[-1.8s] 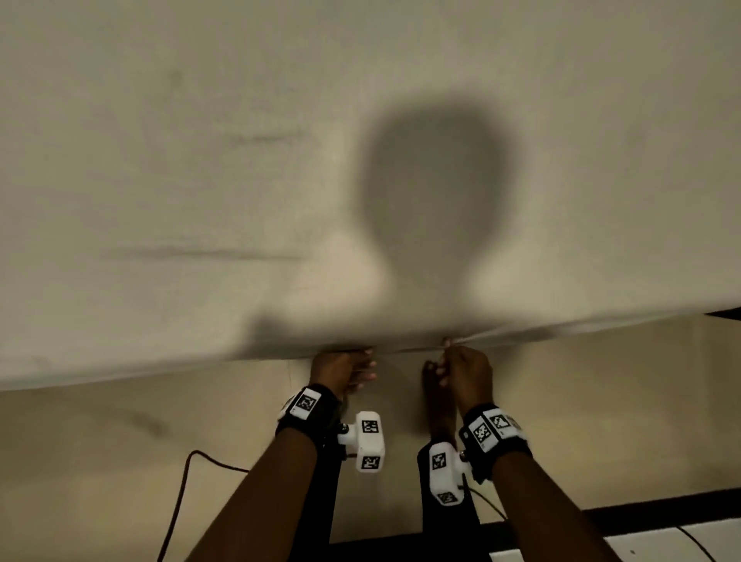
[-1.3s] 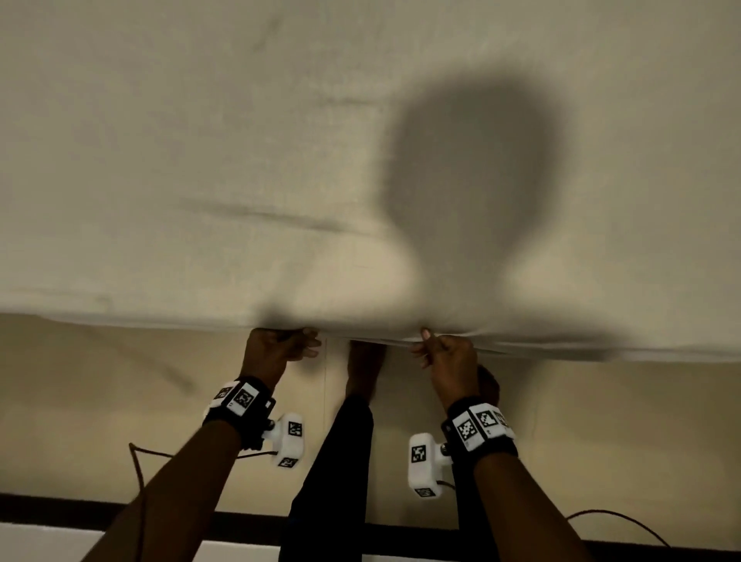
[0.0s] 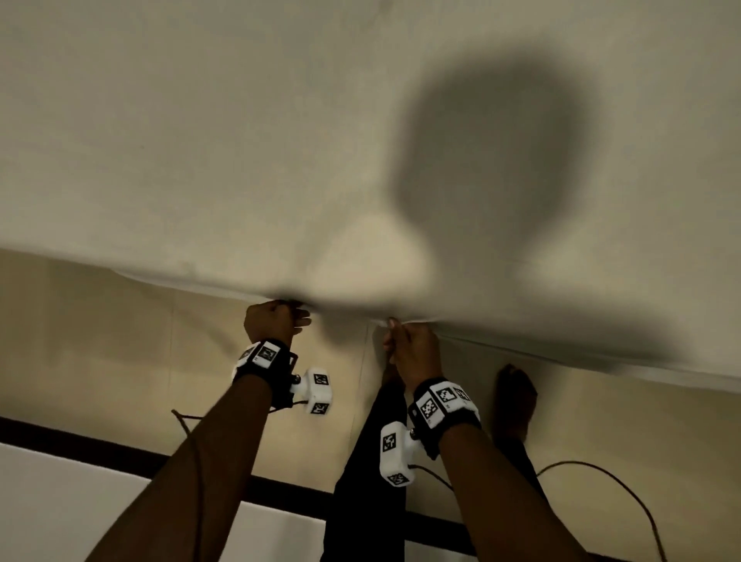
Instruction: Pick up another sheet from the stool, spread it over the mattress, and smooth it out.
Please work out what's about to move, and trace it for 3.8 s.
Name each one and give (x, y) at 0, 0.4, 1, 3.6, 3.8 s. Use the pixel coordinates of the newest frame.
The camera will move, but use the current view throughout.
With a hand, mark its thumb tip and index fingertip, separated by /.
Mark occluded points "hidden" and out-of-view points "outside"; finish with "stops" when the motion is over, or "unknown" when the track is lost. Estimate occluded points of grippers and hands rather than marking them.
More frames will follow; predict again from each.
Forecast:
white bed sheet: (382, 156) (492, 185) (641, 218) (708, 203) (718, 210)
left hand: (296, 309)/(304, 309) (445, 346)/(453, 344) (525, 353)/(541, 355) (576, 343)/(617, 343) (595, 341)/(608, 328)
right hand: (396, 323)/(387, 345) (564, 369)/(560, 361) (664, 379)/(669, 389) outside outside

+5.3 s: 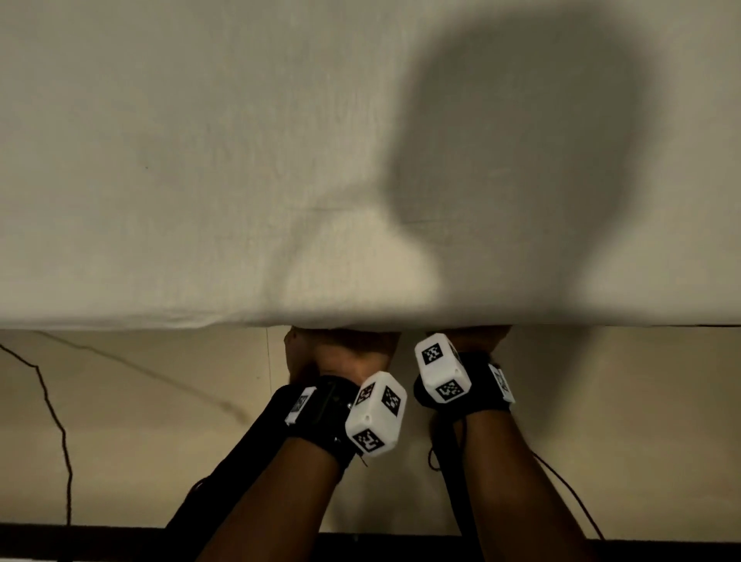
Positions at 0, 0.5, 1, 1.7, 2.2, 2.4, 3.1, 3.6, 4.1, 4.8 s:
white bed sheet: (370, 156) (355, 148) (341, 140) (170, 82) (138, 104) (108, 79) (114, 189) (87, 185) (65, 178) (77, 193)

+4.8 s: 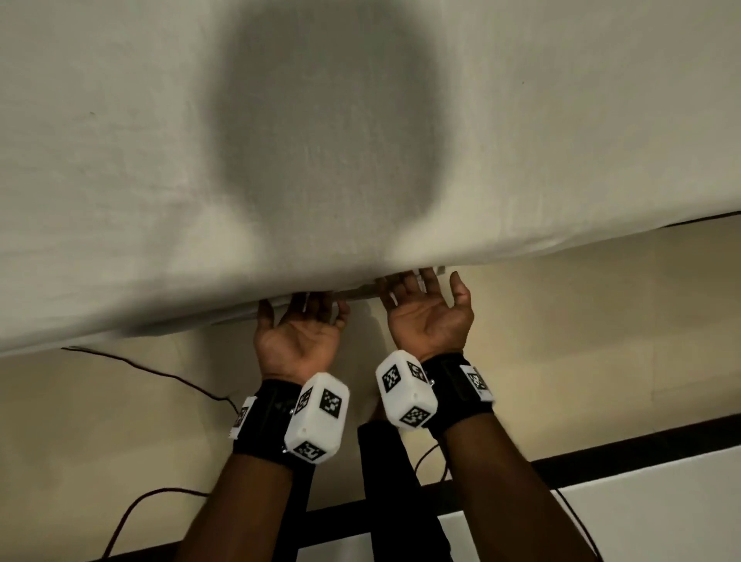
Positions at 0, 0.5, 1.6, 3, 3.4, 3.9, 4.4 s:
white bed sheet: (353, 139) (326, 146) (308, 144) (117, 81) (85, 95) (112, 132) (150, 175)
left hand: (269, 293)/(306, 286) (265, 288)/(285, 263) (265, 288)/(286, 261) outside outside (25, 361)/(38, 357) (94, 340)/(101, 345)
right hand: (448, 273)/(425, 267) (448, 245)/(425, 230) (435, 259)/(405, 249) (116, 320)/(139, 326) (140, 334)/(141, 344) (225, 327)/(216, 317) (269, 315)/(273, 314)

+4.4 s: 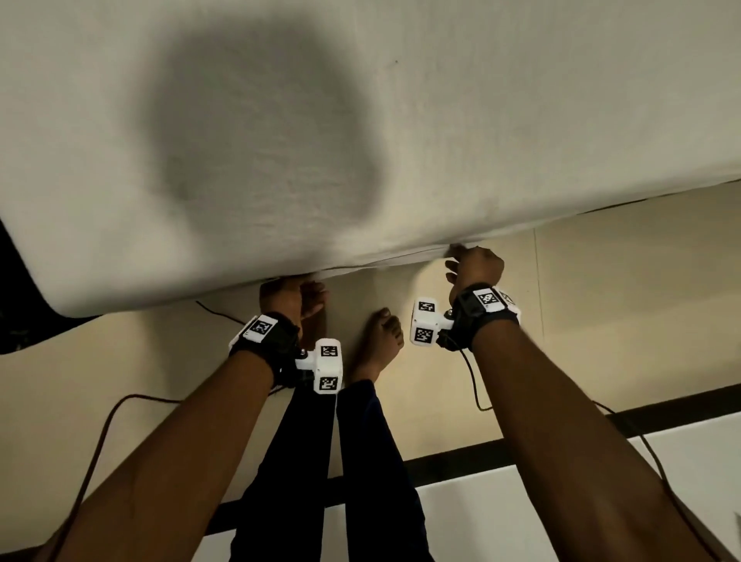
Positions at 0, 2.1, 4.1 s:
white bed sheet: (365, 127) (335, 76) (279, 109)
left hand: (300, 281)/(311, 283) (295, 259)/(316, 245) (178, 315)/(176, 322)
right hand: (453, 255)/(452, 255) (461, 226)/(427, 227) (328, 293)/(329, 286)

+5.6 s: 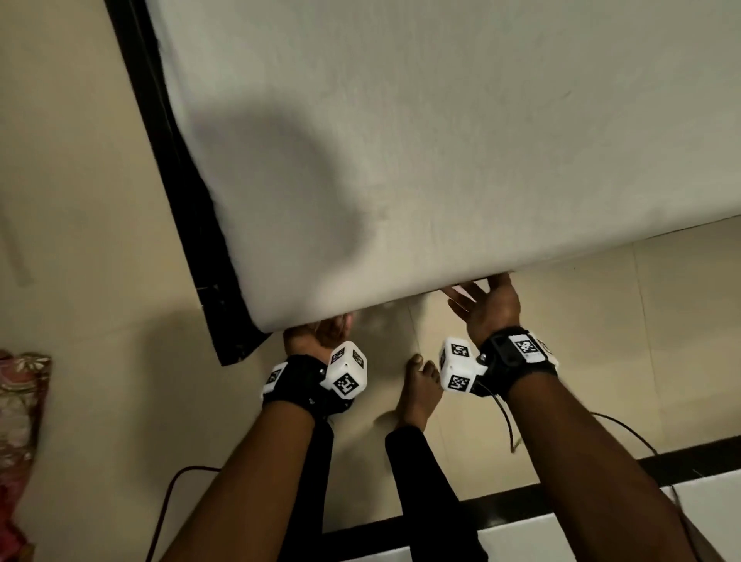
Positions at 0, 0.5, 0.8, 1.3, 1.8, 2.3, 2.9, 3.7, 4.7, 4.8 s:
white bed sheet: (446, 127) outside (416, 9) outside outside outside outside outside outside outside
left hand: (311, 313)/(327, 310) (307, 301)/(308, 313) (273, 263)/(263, 291) (206, 206)/(196, 200) (184, 144)/(188, 115) (185, 133)/(165, 111) (168, 58)/(148, 62) (166, 106)/(184, 118) (160, 125)/(177, 116) (162, 125)/(177, 116)
right hand: (495, 266)/(474, 260) (421, 300)/(385, 303) (362, 309)/(331, 299) (339, 313)/(313, 303) (203, 235)/(217, 241) (141, 194)/(187, 177) (137, 152)/(173, 142) (124, 112)/(164, 112) (194, 173)/(175, 198) (194, 169)/(180, 199)

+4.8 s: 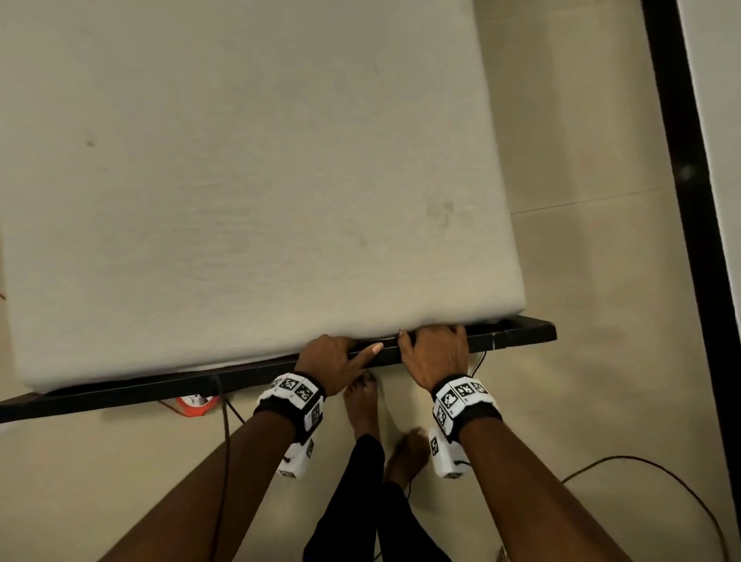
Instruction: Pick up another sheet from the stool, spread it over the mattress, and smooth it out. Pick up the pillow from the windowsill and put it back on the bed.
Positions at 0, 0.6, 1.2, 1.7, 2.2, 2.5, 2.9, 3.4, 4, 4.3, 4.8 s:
white bed sheet: (255, 162) (225, 138) (212, 182) (185, 173) (85, 29) outside outside outside outside hidden hidden
left hand: (379, 347)/(354, 353) (305, 384)/(271, 360) (263, 391)/(260, 354) (223, 407)/(208, 372) (201, 395)/(190, 378) (151, 406)/(146, 372) outside unknown
right hand: (402, 338)/(419, 356) (362, 395)/(363, 366) (296, 389)/(313, 358) (235, 409)/(248, 373) (236, 390)/(250, 373) (216, 490)/(234, 468) outside unknown

